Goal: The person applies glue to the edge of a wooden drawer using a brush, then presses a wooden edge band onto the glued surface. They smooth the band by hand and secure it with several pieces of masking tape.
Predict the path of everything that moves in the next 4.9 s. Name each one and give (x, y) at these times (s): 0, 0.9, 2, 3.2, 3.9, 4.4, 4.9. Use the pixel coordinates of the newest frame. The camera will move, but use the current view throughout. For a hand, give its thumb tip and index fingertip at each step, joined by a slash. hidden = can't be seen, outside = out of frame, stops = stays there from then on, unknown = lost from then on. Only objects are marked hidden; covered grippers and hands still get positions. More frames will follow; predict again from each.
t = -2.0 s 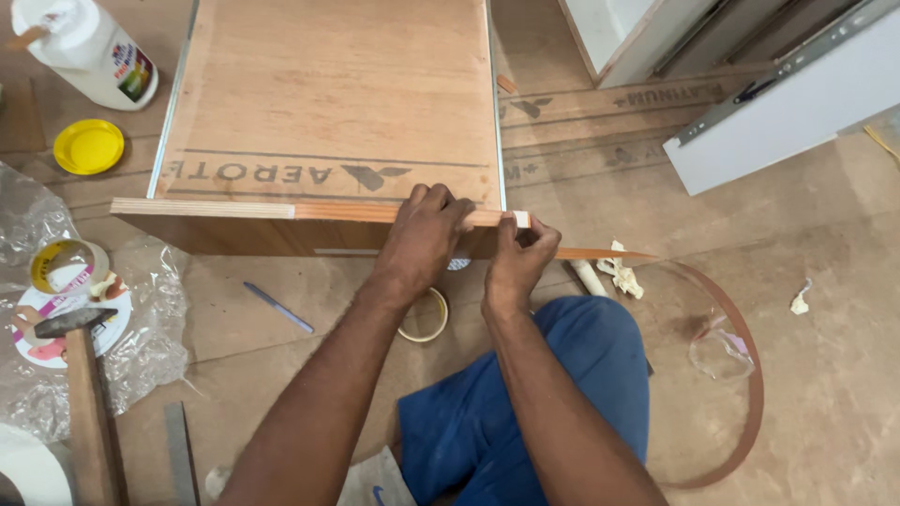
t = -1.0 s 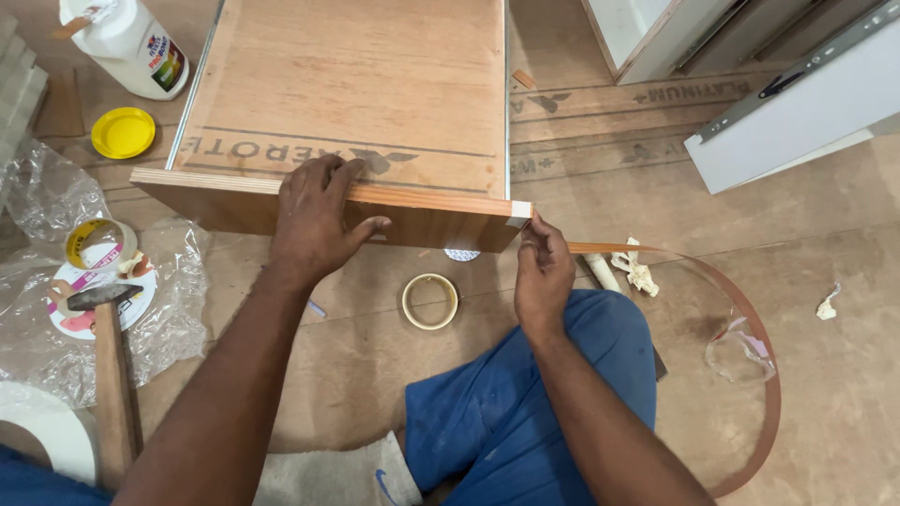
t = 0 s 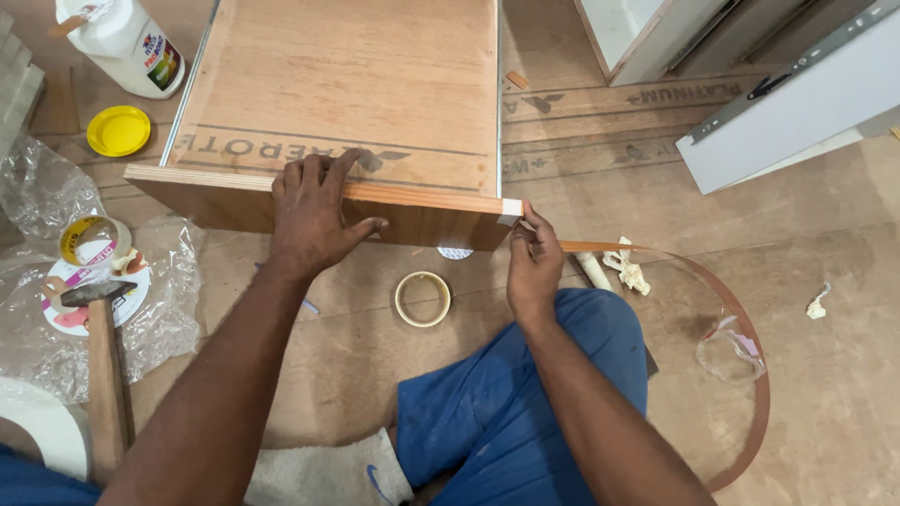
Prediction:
long wood-grain edge band strip: (478, 204) (497, 202) (480, 198) (489, 202) (493, 202) (475, 205) (475, 205)
left hand: (383, 227)/(355, 149) (500, 209)/(502, 191) (479, 204)/(472, 169) (500, 214)/(496, 191) (502, 215)/(494, 193) (443, 319)/(436, 287) (430, 339)/(426, 324)
right hand: (516, 233)/(524, 203) (529, 210)/(517, 204) (522, 203)/(510, 196) (532, 197)/(506, 194) (529, 200)/(506, 193) (544, 224)/(535, 213) (478, 276)/(482, 278)

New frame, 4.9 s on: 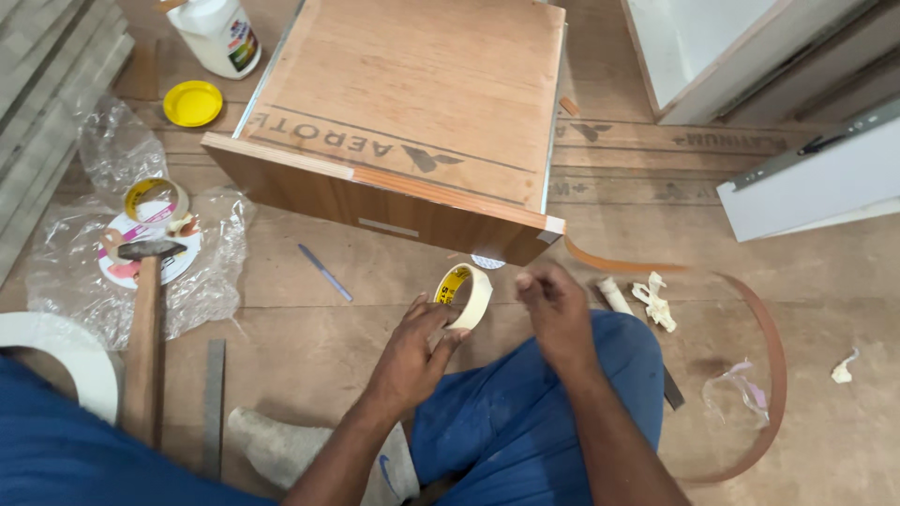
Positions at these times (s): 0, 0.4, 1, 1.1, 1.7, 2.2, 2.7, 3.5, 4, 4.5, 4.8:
masking tape roll: (463, 297) (387, 274) (354, 229) (356, 229) (351, 215) (354, 217) (359, 214) (352, 184) (389, 93) (375, 234) (369, 217)
left hand: (460, 333)/(458, 319) (405, 287)/(399, 283) (366, 214)/(372, 227) (368, 217)/(375, 232) (362, 203)/(370, 217) (363, 202)/(372, 221) (370, 198)/(373, 216) (359, 139)/(366, 168) (392, 83)/(397, 101) (389, 247)/(395, 244) (380, 203)/(385, 219)
right hand: (514, 279)/(516, 283) (419, 213)/(428, 224) (376, 161)/(386, 157) (377, 162)/(385, 157) (368, 148)/(380, 151) (365, 157)/(376, 157) (367, 160)/(378, 154) (383, 187)/(396, 168) (405, 151)/(409, 153) (396, 173)/(402, 181) (386, 163)/(396, 162)

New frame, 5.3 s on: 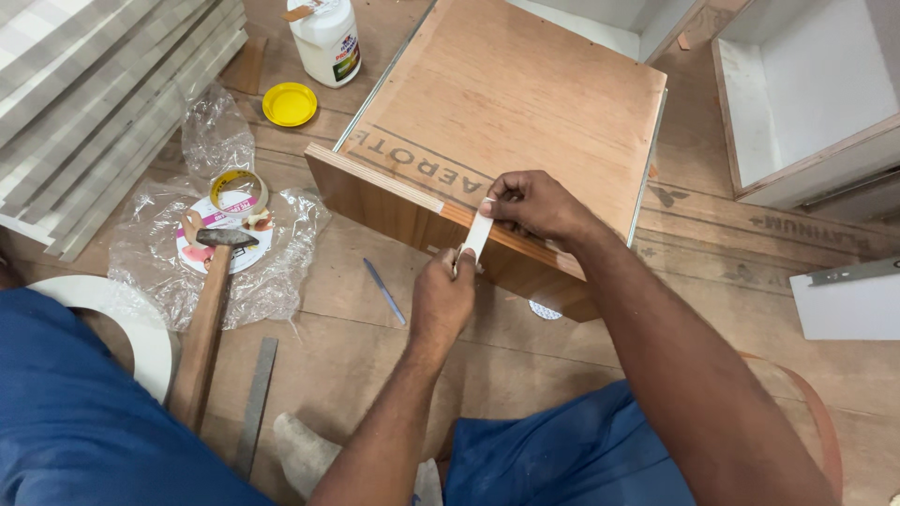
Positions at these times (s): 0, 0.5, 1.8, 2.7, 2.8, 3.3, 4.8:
masking tape roll: (461, 263) (460, 256) (480, 324) (470, 309) (478, 302) (486, 285) (496, 272)
left hand: (469, 250)/(469, 267) (469, 243)/(469, 268) (476, 275)/(479, 294) (487, 327)/(491, 314) (490, 320)/(496, 314) (500, 272)/(503, 297) (491, 254)/(502, 281)
right hand: (480, 209)/(490, 214) (479, 214)/(486, 211) (461, 243)/(482, 208) (489, 252)/(509, 228) (490, 261)/(512, 227) (514, 209)/(523, 223) (497, 252)/(514, 213)

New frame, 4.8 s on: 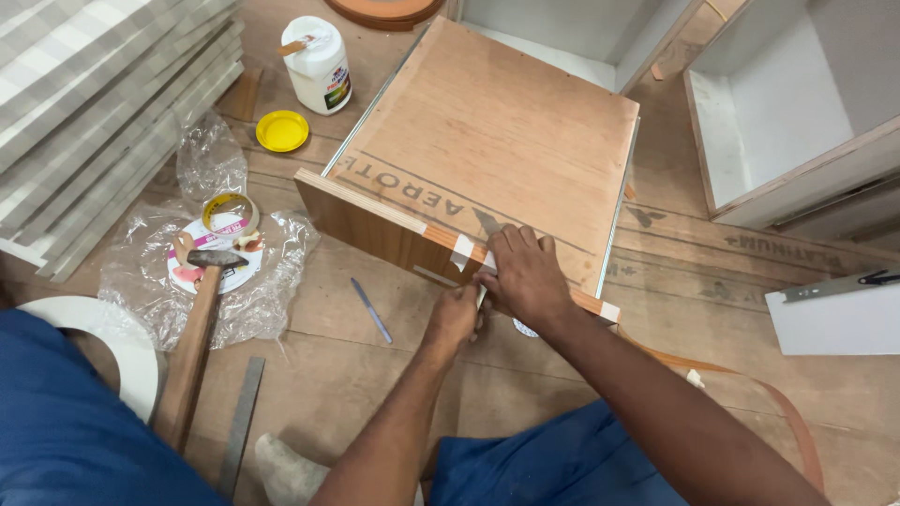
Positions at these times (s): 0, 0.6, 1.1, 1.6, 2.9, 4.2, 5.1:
masking tape roll: (478, 299) (467, 372) (464, 372) (476, 338) (501, 317) (550, 337) (524, 332)
left hand: (473, 282)/(484, 307) (465, 358)/(469, 385) (463, 360)/(468, 386) (495, 354)/(496, 336) (505, 300)/(507, 331) (566, 358)/(567, 354) (532, 326)/(535, 346)
right hand: (477, 280)/(491, 242) (450, 278)/(475, 248) (495, 289)/(510, 269) (499, 301)/(514, 259) (521, 272)/(529, 258) (566, 329)/(569, 323) (548, 285)/(551, 277)

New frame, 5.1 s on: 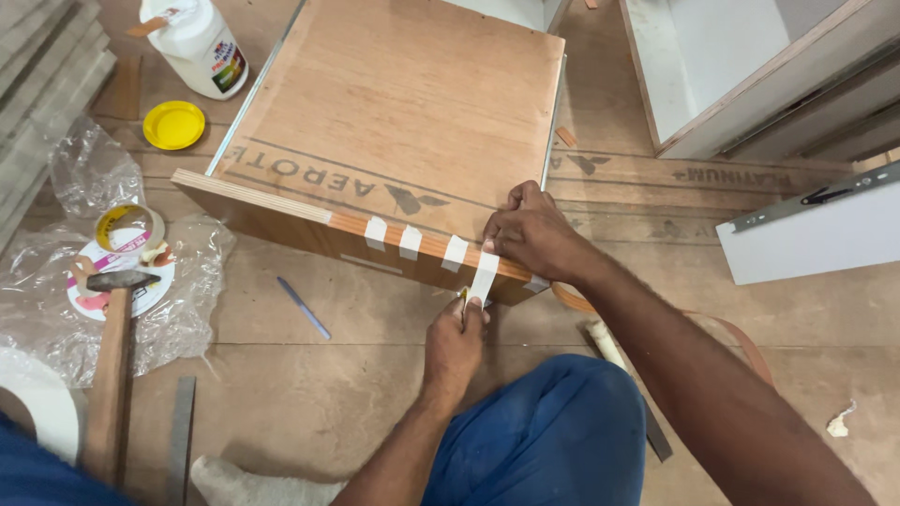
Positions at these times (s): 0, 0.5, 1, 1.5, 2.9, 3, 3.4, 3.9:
masking tape roll: (468, 304) (465, 298) (477, 303) (457, 337) (496, 312) (495, 311) (496, 311) (505, 349)
left hand: (475, 297)/(482, 316) (475, 294)/(485, 312) (478, 285)/(486, 315) (465, 309)/(472, 330) (505, 309)/(514, 334) (503, 311)/(513, 334) (498, 297)/(509, 322) (498, 300)/(508, 317)
right hand: (486, 250)/(490, 240) (486, 247)/(494, 228) (475, 282)/(491, 252) (470, 285)/(487, 242) (511, 262)/(523, 239) (510, 262)/(523, 232) (499, 290)/(507, 252) (489, 295)/(502, 226)

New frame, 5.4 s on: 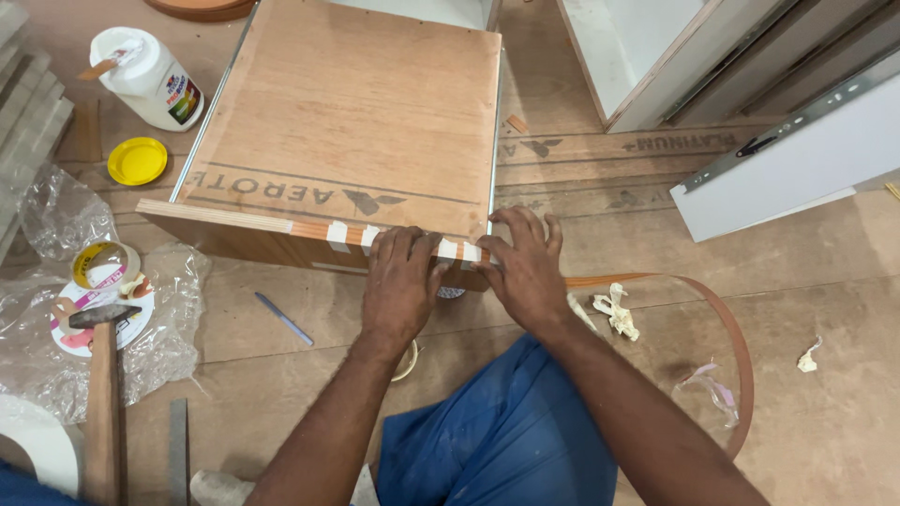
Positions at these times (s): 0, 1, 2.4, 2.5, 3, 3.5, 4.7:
wooden drawer: (337, 143) (345, 147) (384, 95) (366, 93) (336, 112) (277, 109) (278, 134)
long wood-grain edge band strip: (461, 252) (467, 253) outside outside outside outside outside
left hand: (445, 268)/(435, 236) (429, 265)/(423, 233) (307, 236)/(249, 216) (303, 236)/(248, 218) (284, 241)/(244, 223) outside (407, 395)/(385, 351)
right hand: (477, 269)/(480, 245) (490, 275)/(506, 243) (348, 63)/outside (272, 56)/outside (122, 57)/outside (191, 75)/outside outside

